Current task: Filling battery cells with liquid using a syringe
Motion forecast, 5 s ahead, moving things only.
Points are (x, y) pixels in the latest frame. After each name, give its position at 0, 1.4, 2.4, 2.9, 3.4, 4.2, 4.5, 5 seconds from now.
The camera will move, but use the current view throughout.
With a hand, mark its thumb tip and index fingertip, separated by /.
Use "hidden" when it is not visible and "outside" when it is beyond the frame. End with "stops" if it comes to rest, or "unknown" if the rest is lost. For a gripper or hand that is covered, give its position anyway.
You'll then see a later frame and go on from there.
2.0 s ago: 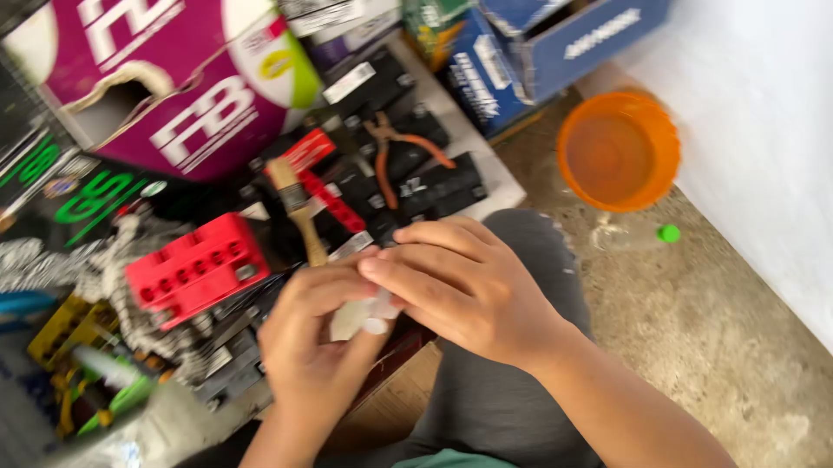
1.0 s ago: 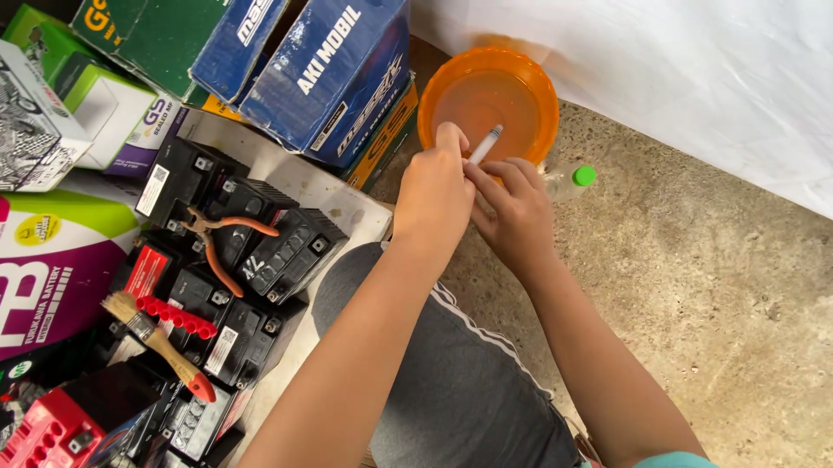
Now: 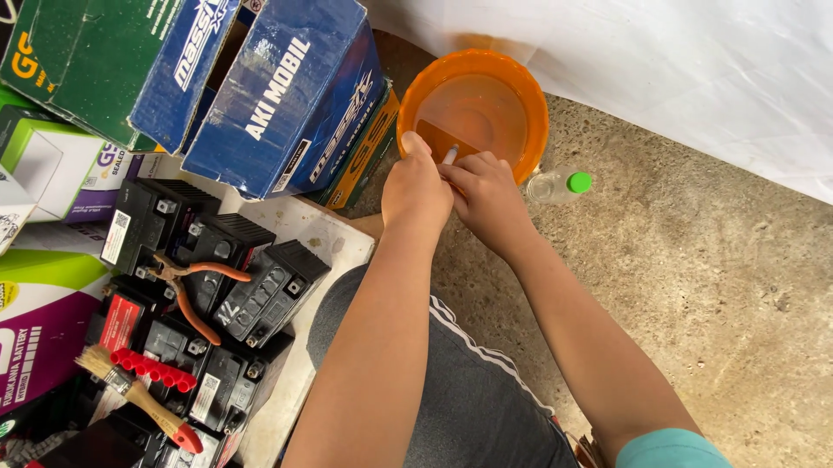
clear plastic syringe: (449, 157) (454, 160) (451, 199) (280, 361) outside outside outside outside
left hand: (437, 178)/(426, 157) (455, 178)/(434, 155) (458, 232)/(416, 178) (325, 467)/(289, 432) outside outside outside outside
right hand: (444, 182)/(437, 171) (458, 165)/(453, 153) (466, 190)/(462, 172) (269, 366)/(250, 339) outside outside outside outside

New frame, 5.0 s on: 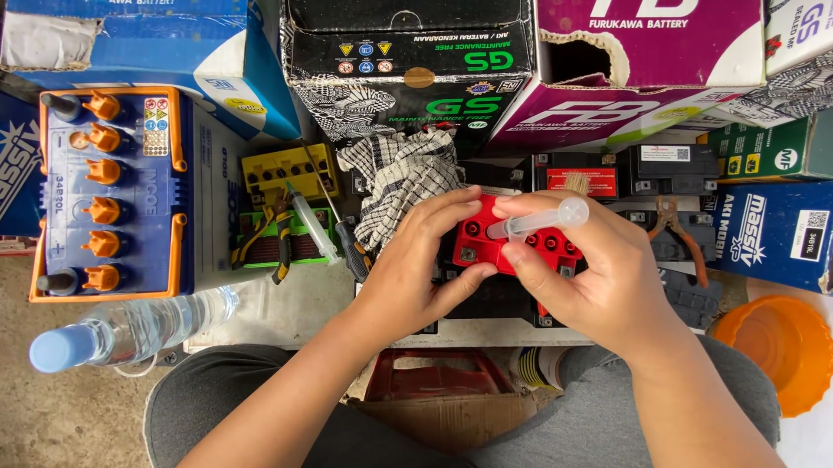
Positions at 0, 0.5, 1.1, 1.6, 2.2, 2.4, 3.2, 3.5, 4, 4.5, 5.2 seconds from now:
right hand: (511, 246)/(505, 207) (504, 246)/(610, 189) (516, 242)/(573, 190) (511, 237)/(574, 184) (511, 234)/(556, 185) (508, 237)/(570, 179) (509, 231)/(537, 184) (509, 233)/(533, 181) (504, 234)/(527, 189) stops

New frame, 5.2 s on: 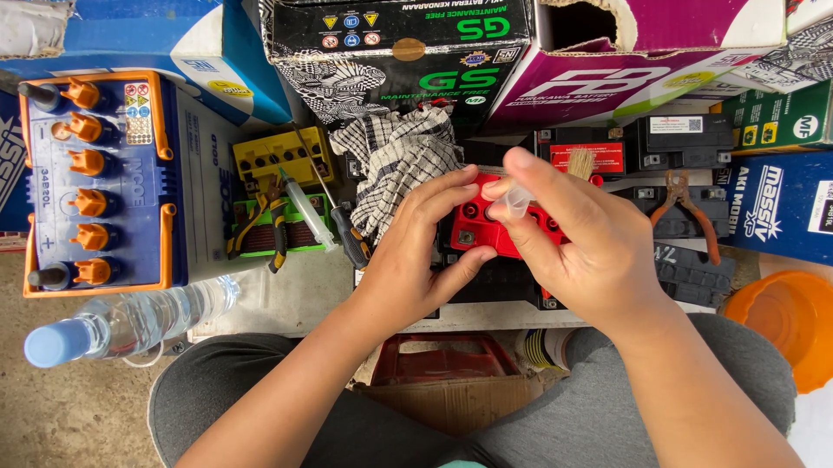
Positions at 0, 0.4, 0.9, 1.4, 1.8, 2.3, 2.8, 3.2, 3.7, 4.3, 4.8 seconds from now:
clear plastic syringe: (517, 198) (516, 203) (511, 206) (511, 202) (509, 209) (511, 213) (511, 209) (559, 178) (595, 147) (621, 164) (680, 172)
left hand: (493, 255)/(475, 191) (492, 256)/(476, 190) (493, 255)/(476, 192) (493, 255)/(476, 192) (493, 253)/(477, 188) (492, 256)/(470, 189) (493, 255)/(469, 190) (492, 254)/(463, 168) (497, 273)/(461, 173) (502, 282)/(473, 196) (497, 274)/(460, 191)
right hand: (501, 211)/(520, 160) (501, 211)/(508, 172) (498, 212)/(503, 179) (502, 206)/(496, 168) (498, 214)/(493, 179) (497, 213)/(493, 184) (510, 212)/(496, 175) (555, 179)/(585, 130) (618, 145)/(645, 100) (642, 166)/(678, 127) (705, 178)/(755, 129)

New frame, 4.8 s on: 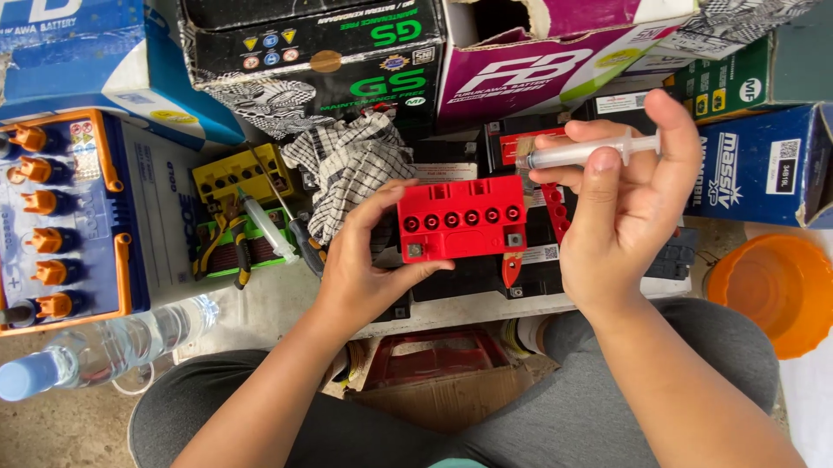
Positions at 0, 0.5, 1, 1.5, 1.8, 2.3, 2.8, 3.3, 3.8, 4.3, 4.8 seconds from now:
clear plastic syringe: (588, 153) (607, 172) (793, 262) outside outside (832, 350) (796, 315) (779, 307) (768, 302) (764, 298) (761, 301)
small red-topped battery: (461, 214) (437, 208) (444, 207) stops
left hand: (445, 270)/(396, 193) (424, 260)/(375, 178) (438, 302)/(381, 226) (819, 457)/outside outside (795, 345)/outside (774, 316)/(796, 296) (779, 311)/(783, 293) (775, 309)/(765, 287) (757, 309)/(757, 280) (765, 314)/(764, 283)
right hand: (609, 156)/(649, 104) (613, 183)/(649, 132) (780, 270)/(782, 258) outside outside (827, 352)/outside (764, 315)/(785, 308) (751, 313)/(762, 302) (750, 314)/(746, 302) (740, 310)/(742, 297) (743, 307)/(746, 295)

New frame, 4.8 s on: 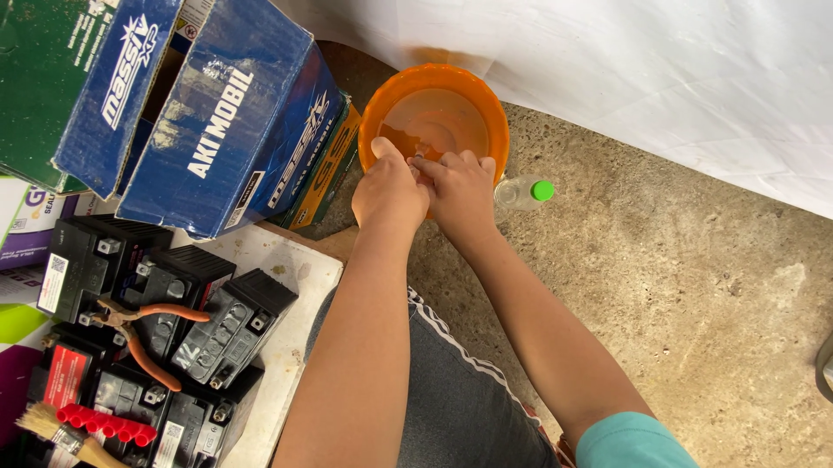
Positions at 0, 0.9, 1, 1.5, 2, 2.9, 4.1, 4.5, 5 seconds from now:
clear plastic syringe: (416, 166) (409, 177) (410, 194) (393, 246) (226, 370) outside outside outside outside
left hand: (417, 186)/(390, 163) (402, 202)/(384, 181) (406, 211)/(385, 185) (402, 278)/(348, 225) outside/(272, 425) outside outside outside outside
right hand: (423, 177)/(415, 164) (420, 182)/(412, 170) (425, 184)/(419, 173) (386, 238)/(396, 216) (226, 373)/(196, 361) outside outside outside outside

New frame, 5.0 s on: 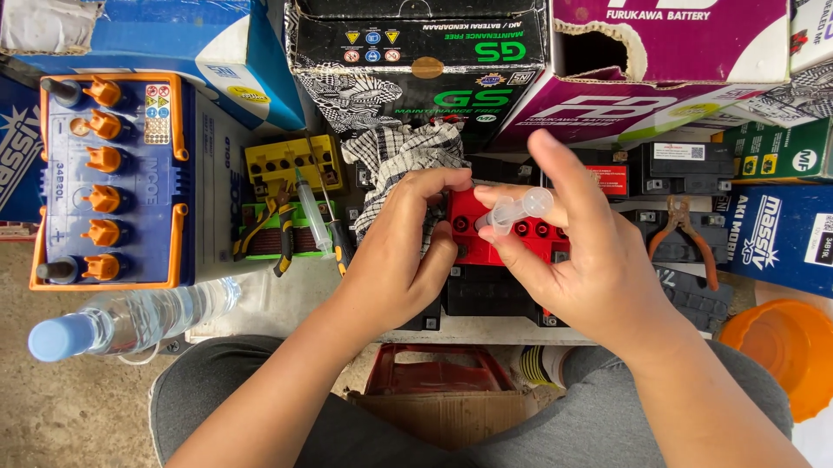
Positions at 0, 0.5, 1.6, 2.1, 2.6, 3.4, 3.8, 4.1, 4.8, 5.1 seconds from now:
clear plastic syringe: (513, 212) (502, 217) (503, 216) (503, 215) (502, 215) (506, 210) (504, 213) (499, 217) stops
right hand: (491, 241)/(538, 142) (496, 240)/(515, 184) (482, 234)/(510, 181) (481, 231)/(511, 180) (480, 225)/(503, 183) (495, 229)/(501, 175) (484, 227)/(499, 175) (480, 228)/(493, 187) (482, 224)/(489, 188) (486, 222)/(487, 189)

